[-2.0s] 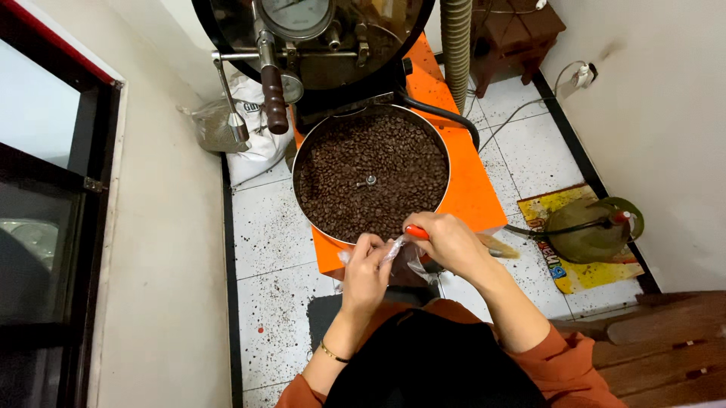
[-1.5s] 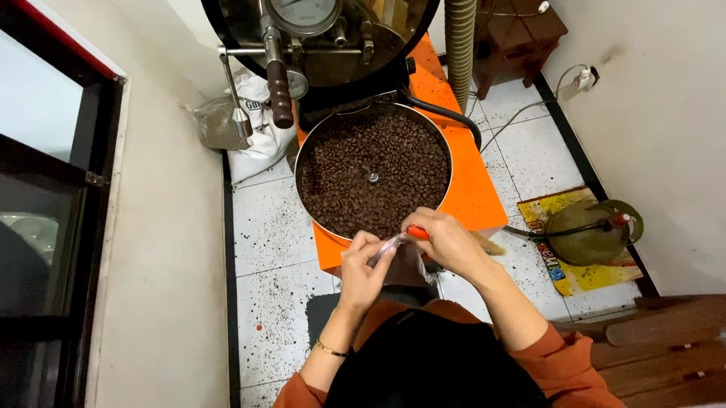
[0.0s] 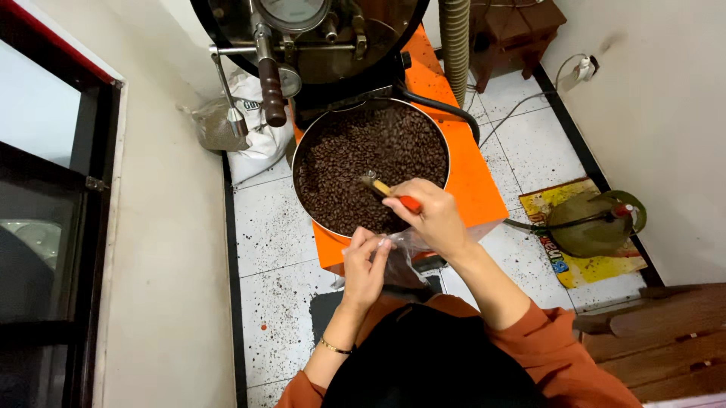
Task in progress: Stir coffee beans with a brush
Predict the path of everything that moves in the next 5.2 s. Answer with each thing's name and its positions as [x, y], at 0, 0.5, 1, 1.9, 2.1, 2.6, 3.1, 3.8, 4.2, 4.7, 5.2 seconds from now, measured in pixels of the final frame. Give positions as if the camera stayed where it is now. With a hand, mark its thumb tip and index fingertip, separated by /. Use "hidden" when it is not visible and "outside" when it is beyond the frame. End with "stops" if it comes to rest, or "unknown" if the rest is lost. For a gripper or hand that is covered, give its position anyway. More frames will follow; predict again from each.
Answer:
paintbrush with red-tipped handle: [389, 194] [472, 244] [465, 277] [461, 279] [462, 280] [465, 281] [466, 284] [466, 251] [446, 239] stops
clear plastic bag: [399, 258] [401, 269] [395, 279] [396, 279] [397, 281] [398, 278] [400, 278] [404, 262] [404, 269] stops
left hand: [387, 241]/[392, 249] [399, 260]/[398, 262] [400, 272]/[393, 280] [396, 268]/[390, 279] [396, 267]/[390, 278] [396, 264]/[390, 277] [395, 264]/[390, 277] [395, 262]/[392, 266] [397, 263]/[395, 270] [396, 268]/[391, 275] [395, 267]/[390, 276]
right hand: [385, 199]/[390, 199] [424, 244]/[417, 238] [406, 285]/[401, 276] [398, 280]/[387, 252] [407, 284]/[391, 250] [413, 279]/[397, 251] [398, 296]/[415, 285] [421, 250]/[415, 240] [395, 261]/[394, 235] [397, 238]/[397, 236] [400, 246]/[397, 237]

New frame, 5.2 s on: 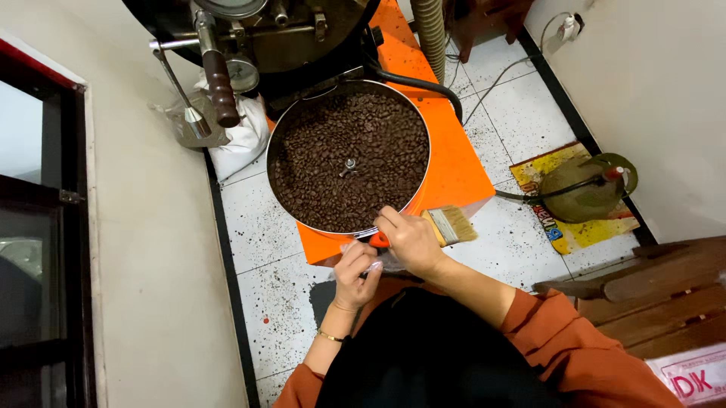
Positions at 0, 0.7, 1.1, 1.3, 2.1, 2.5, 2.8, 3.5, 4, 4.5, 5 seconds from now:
paintbrush with red-tipped handle: [429, 230] [439, 227] [445, 226] [451, 211] [448, 202] [396, 141] [379, 168] [369, 135] [336, 136] [341, 185] [387, 138]
clear plastic bag: [389, 265] [394, 259] [393, 254] [395, 246] [385, 246] stops
left hand: [380, 260]/[376, 270] [381, 259]/[378, 267] [373, 245]/[375, 246] [371, 238]/[375, 236] [369, 233]/[369, 226] [360, 237]/[369, 225] [366, 233]/[369, 227] stops
right hand: [386, 236]/[381, 228] [395, 236]/[382, 214] [396, 245]/[395, 235] [400, 223]/[398, 220] [391, 214]/[384, 203] [380, 127]/[390, 124] [365, 169]/[376, 165] [376, 132]/[376, 126] [335, 143]/[335, 131] [353, 171]/[348, 159] [370, 160]/[373, 144]

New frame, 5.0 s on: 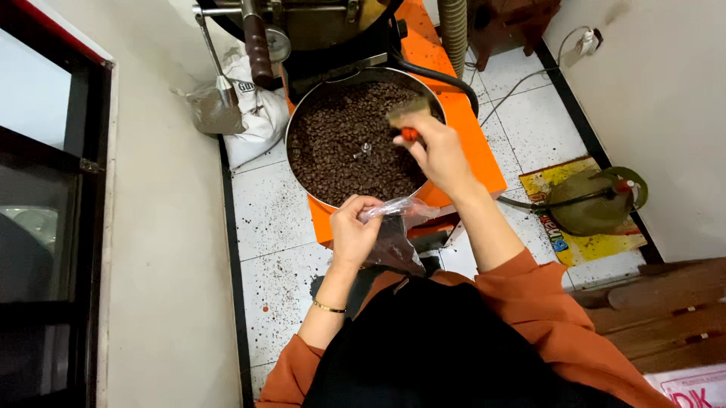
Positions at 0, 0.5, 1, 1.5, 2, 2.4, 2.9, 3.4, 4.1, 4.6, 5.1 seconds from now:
paintbrush with red-tipped handle: [408, 120] [390, 158] [371, 107] [347, 139] [388, 157] [398, 112] [394, 150] [365, 107] [354, 153] [390, 115] [397, 138]
right hand: [390, 141]/[394, 126] [383, 160]/[387, 155] [384, 118]/[384, 110] [362, 137]/[364, 131] [403, 150]/[399, 148] [401, 130]/[404, 115] [384, 151]/[392, 149] [375, 118]/[376, 109] [366, 151]/[368, 146] [407, 108]/[410, 106] [387, 137]/[399, 133]

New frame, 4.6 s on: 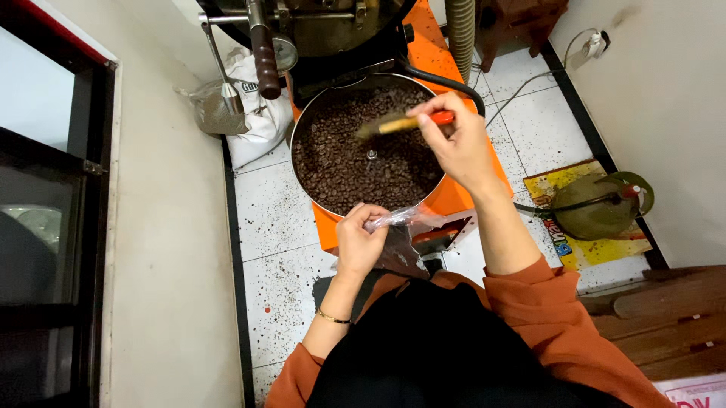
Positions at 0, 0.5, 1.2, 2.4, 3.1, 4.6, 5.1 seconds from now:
paintbrush with red-tipped handle: [399, 125] [405, 147] [387, 137] [409, 159] [407, 139] [364, 164] [423, 149]
right hand: [416, 118]/[420, 116] [395, 146]/[407, 141] [400, 125]/[402, 129] [416, 150]/[415, 144] [399, 141]/[409, 139] [371, 154]/[374, 144] [436, 138]/[437, 132]

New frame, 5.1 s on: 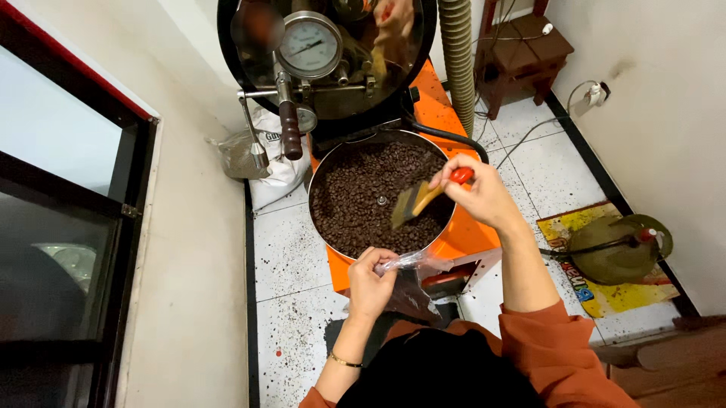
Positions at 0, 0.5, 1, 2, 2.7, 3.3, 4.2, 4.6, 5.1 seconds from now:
paintbrush with red-tipped handle: [427, 196] [415, 180] [414, 199] [366, 203] [433, 192] [426, 204] [382, 170] [382, 213] [410, 166]
right hand: [439, 187]/[439, 181] [416, 190]/[418, 181] [416, 190]/[419, 187] [380, 196]/[382, 186] [452, 189]/[450, 179] [434, 189]/[437, 181] [393, 169]/[402, 164] [392, 198]/[394, 196] [414, 179]/[420, 166]

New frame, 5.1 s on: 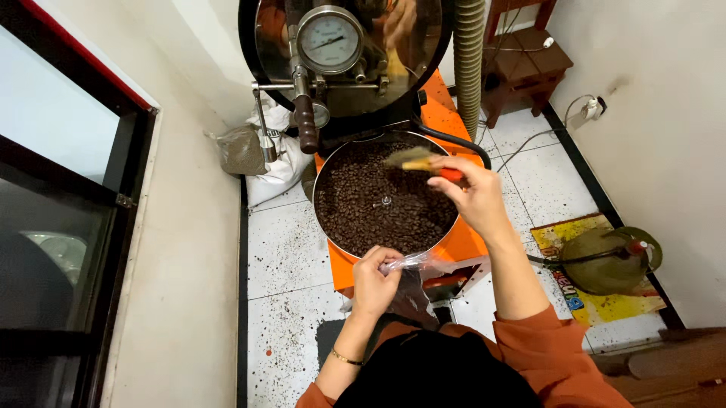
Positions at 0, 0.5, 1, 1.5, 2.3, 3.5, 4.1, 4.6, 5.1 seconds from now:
paintbrush with red-tipped handle: [421, 165] [420, 199] [403, 159] [369, 180] [434, 194] [422, 206] [421, 196] [411, 214] [380, 172]
right hand: [424, 179]/[430, 166] [412, 196]/[420, 195] [413, 169]/[413, 160] [384, 172]/[387, 166] [456, 177]/[454, 176] [439, 198]/[436, 199] [420, 206]/[421, 198] [416, 207]/[416, 204] [393, 177]/[390, 174]

